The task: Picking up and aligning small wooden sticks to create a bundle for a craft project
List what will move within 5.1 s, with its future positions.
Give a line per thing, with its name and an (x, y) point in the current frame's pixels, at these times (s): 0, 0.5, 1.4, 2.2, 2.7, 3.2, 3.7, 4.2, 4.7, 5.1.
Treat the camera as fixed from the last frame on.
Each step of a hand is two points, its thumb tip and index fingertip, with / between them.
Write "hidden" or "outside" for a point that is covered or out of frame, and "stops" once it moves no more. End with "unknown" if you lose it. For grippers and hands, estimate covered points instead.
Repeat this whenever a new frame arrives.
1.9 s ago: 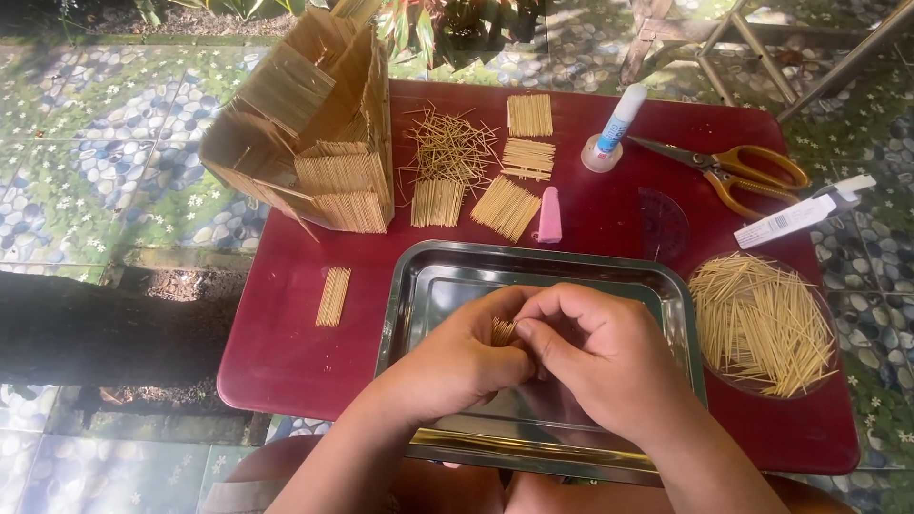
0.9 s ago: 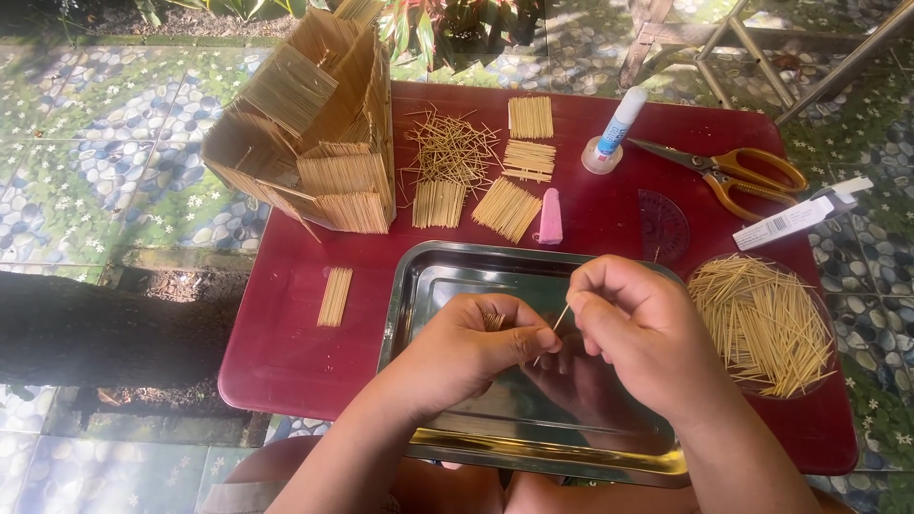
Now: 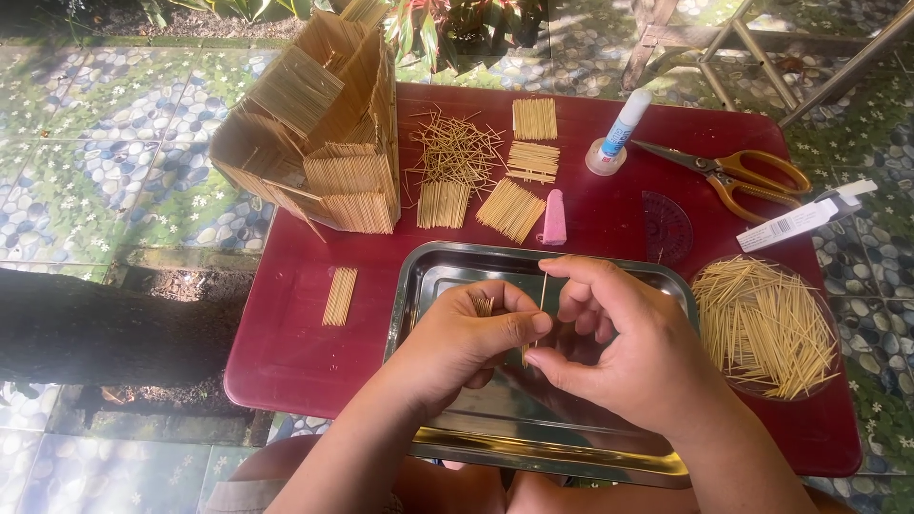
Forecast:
handful of toothpicks: (487, 304) (484, 304) (485, 304) (482, 302) (484, 303) (485, 302) (478, 302) (491, 316) (503, 329) (517, 340)
single toothpick: (541, 308) (538, 310) (536, 310) (536, 310) (537, 311) (536, 311) (529, 306) (519, 330) hidden hidden
left hand: (547, 320)/(529, 327) (538, 320)/(534, 331) (546, 319)/(525, 325) (538, 316)/(529, 325) (547, 318)/(524, 325) (546, 318)/(524, 323) (528, 308)/(519, 327) (518, 321)/(512, 344) (526, 340)/(546, 351) (543, 354)/(536, 368)
right hand: (533, 358)/(546, 273) (531, 360)/(543, 278) (529, 359)/(540, 277) (527, 361)/(539, 279) (528, 360)/(541, 280) (528, 359)/(542, 279) (532, 370)/(538, 261) (556, 327)/(552, 261) (554, 318)/(542, 291) (536, 332)/(533, 333)

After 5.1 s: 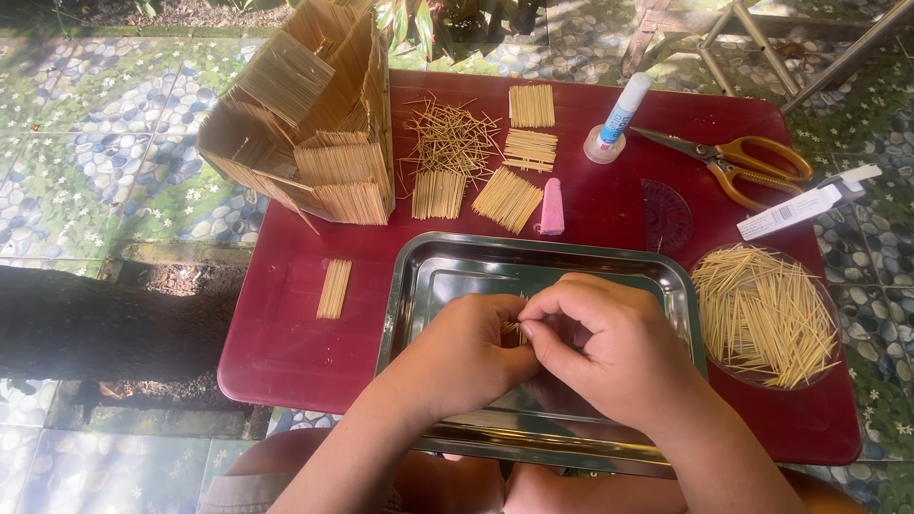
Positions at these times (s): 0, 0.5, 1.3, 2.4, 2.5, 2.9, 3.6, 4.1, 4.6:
handful of toothpicks: (513, 331) (514, 330) (510, 327) (479, 294) stops
left hand: (540, 345)/(533, 360) (537, 346)/(529, 355) (538, 340)/(542, 353) (536, 302)/(534, 314) (533, 302)/(533, 315) (546, 316)/(529, 321) (534, 311)/(534, 321) (533, 304)/(529, 315) (540, 307)/(521, 317)
right hand: (532, 323)/(529, 325) (553, 310)/(548, 319) (558, 298)/(555, 313) (526, 357)/(537, 266) stops

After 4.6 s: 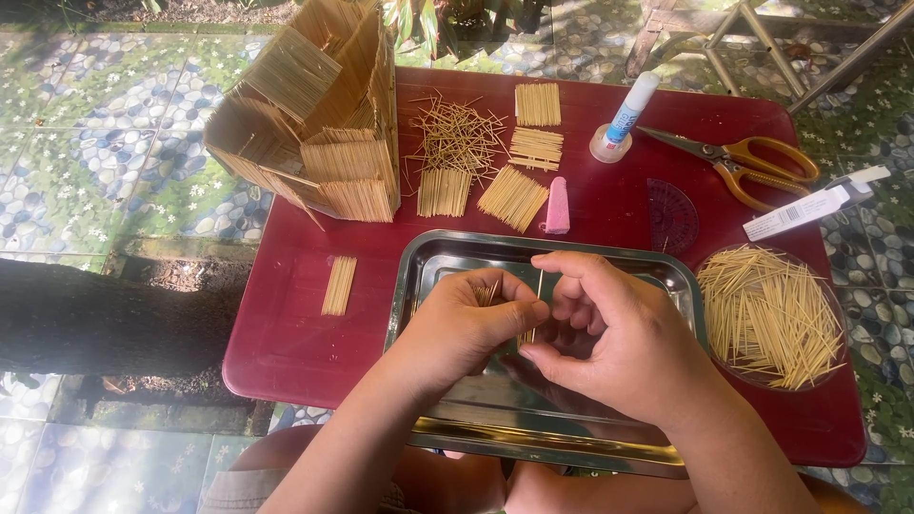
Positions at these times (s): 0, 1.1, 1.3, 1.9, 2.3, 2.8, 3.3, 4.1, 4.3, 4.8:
handful of toothpicks: (487, 293) (484, 292) (485, 292) (486, 292) (479, 292) (498, 311) (517, 329) (495, 316) (481, 299) (479, 297)
single toothpick: (537, 304) (538, 305) (538, 305) (537, 306) (519, 304) (524, 321) hidden hidden hidden hidden
single toothpick: hidden hidden hidden hidden hidden hidden hidden (543, 339) (534, 313) (535, 312)
left hand: (546, 308)/(527, 317) (539, 302)/(538, 311) (545, 302)/(529, 313) (540, 301)/(533, 315) (524, 301)/(506, 324) (511, 322)/(521, 334) (534, 337)/(527, 353) (550, 339)/(549, 350) (544, 313)/(535, 331) (539, 308)/(531, 324)
right hand: (530, 351)/(539, 270) (529, 353)/(538, 272) (528, 352)/(537, 272) (529, 355)/(537, 272) (535, 359)/(549, 242) (562, 316)/(551, 251) (537, 319)/(532, 322) (561, 308)/(557, 307) (555, 328)/(544, 277) (526, 364)/(532, 272)

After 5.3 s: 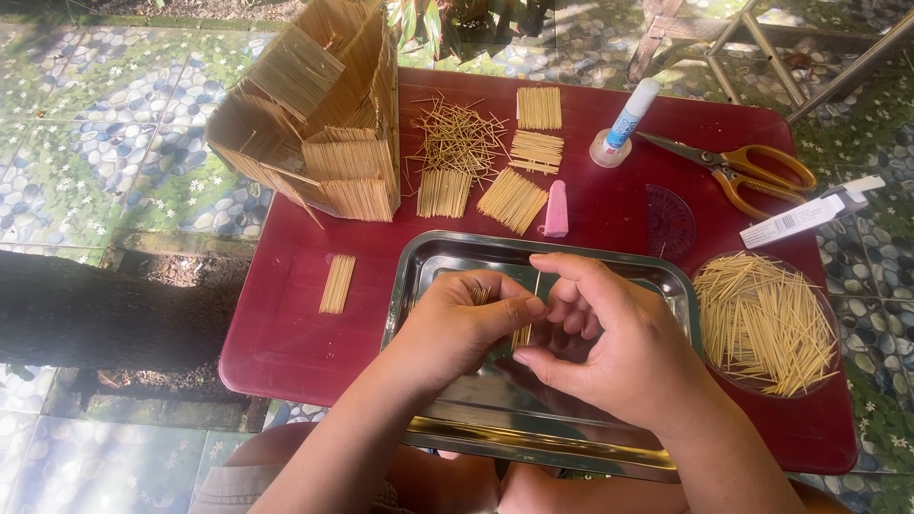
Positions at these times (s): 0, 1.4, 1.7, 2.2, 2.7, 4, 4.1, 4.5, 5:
small bundle of toothpicks: (521, 336) (521, 336) (521, 336) (521, 336) (521, 336) (534, 324) stops
left hand: (536, 302)/(533, 318) (538, 305)/(532, 317) (545, 309)/(533, 315) (541, 304)/(537, 316) (531, 299)/(510, 320) (498, 331)/(511, 327) (512, 335)/(519, 338) (523, 344)/(530, 354) (529, 342)/(527, 340)
right hand: (523, 357)/(535, 266) (527, 355)/(545, 272) (529, 352)/(545, 271) (529, 354)/(546, 272) (530, 363)/(548, 253) (553, 332)/(545, 314) (550, 332)/(544, 310) (549, 327)/(539, 302) (547, 327)/(537, 306)

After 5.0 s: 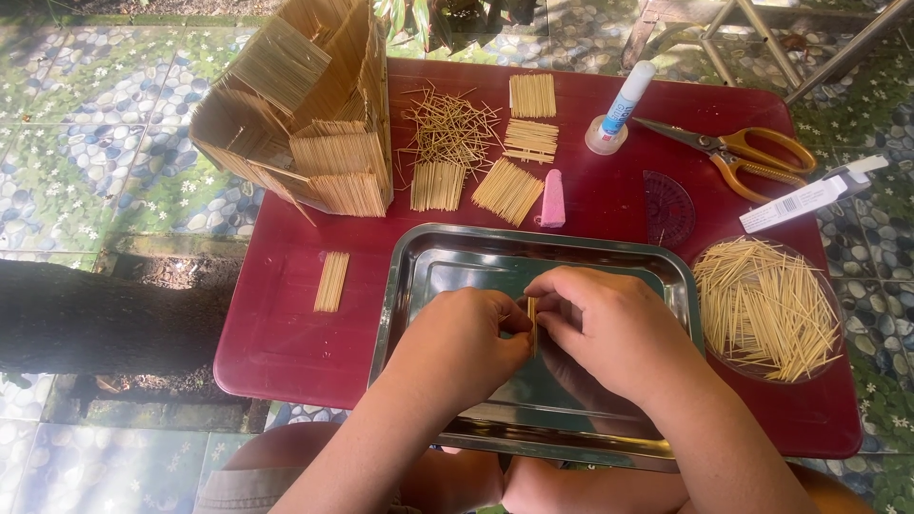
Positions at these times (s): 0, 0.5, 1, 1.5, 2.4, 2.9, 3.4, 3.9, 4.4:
handful of toothpicks: hidden hidden (512, 324) (482, 304) (477, 295) (479, 296) (483, 300) stops
single toothpick: hidden hidden hidden (566, 317) (535, 308) stops
left hand: (524, 337)/(523, 334) (524, 335)/(525, 326) (530, 340)/(522, 339) (509, 322)/(531, 322) (540, 313)/(529, 324) (547, 316)/(531, 325) (549, 328)/(531, 327) (544, 321)/(535, 329) (546, 329)/(529, 333)
right hand: (543, 321)/(532, 300) (549, 311)/(539, 295) (525, 315)/(518, 317) (604, 296)/(600, 315) (531, 357)/(533, 270) (529, 361)/(533, 276) (528, 350)/(535, 273) stops

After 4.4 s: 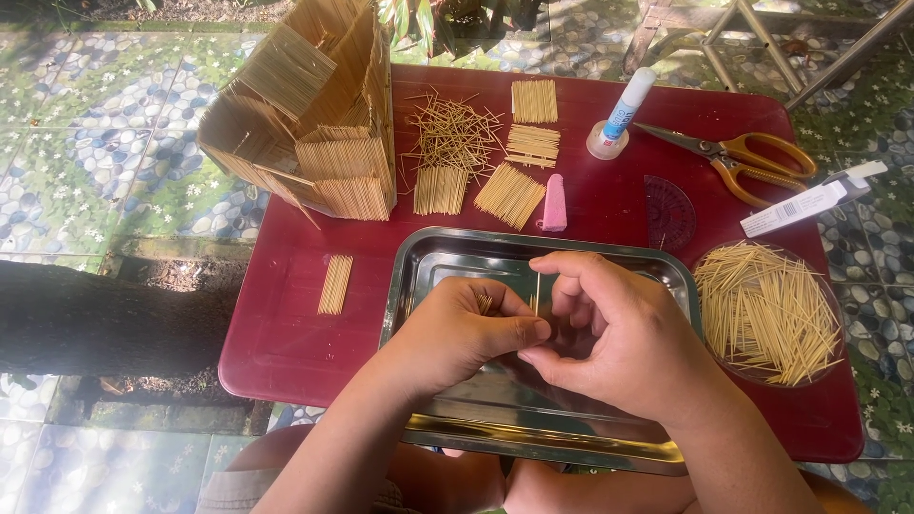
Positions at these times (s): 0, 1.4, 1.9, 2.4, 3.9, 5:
left hand: (546, 330)/(529, 333) (546, 316)/(528, 334) (543, 316)/(528, 335) (547, 320)/(534, 335) (546, 310)/(538, 325) (550, 319)/(533, 326)
right hand: (530, 350)/(537, 275) (551, 312)/(542, 262) (541, 303)/(534, 299) (550, 291)/(547, 303) (545, 300)/(537, 308) (529, 344)/(535, 261)

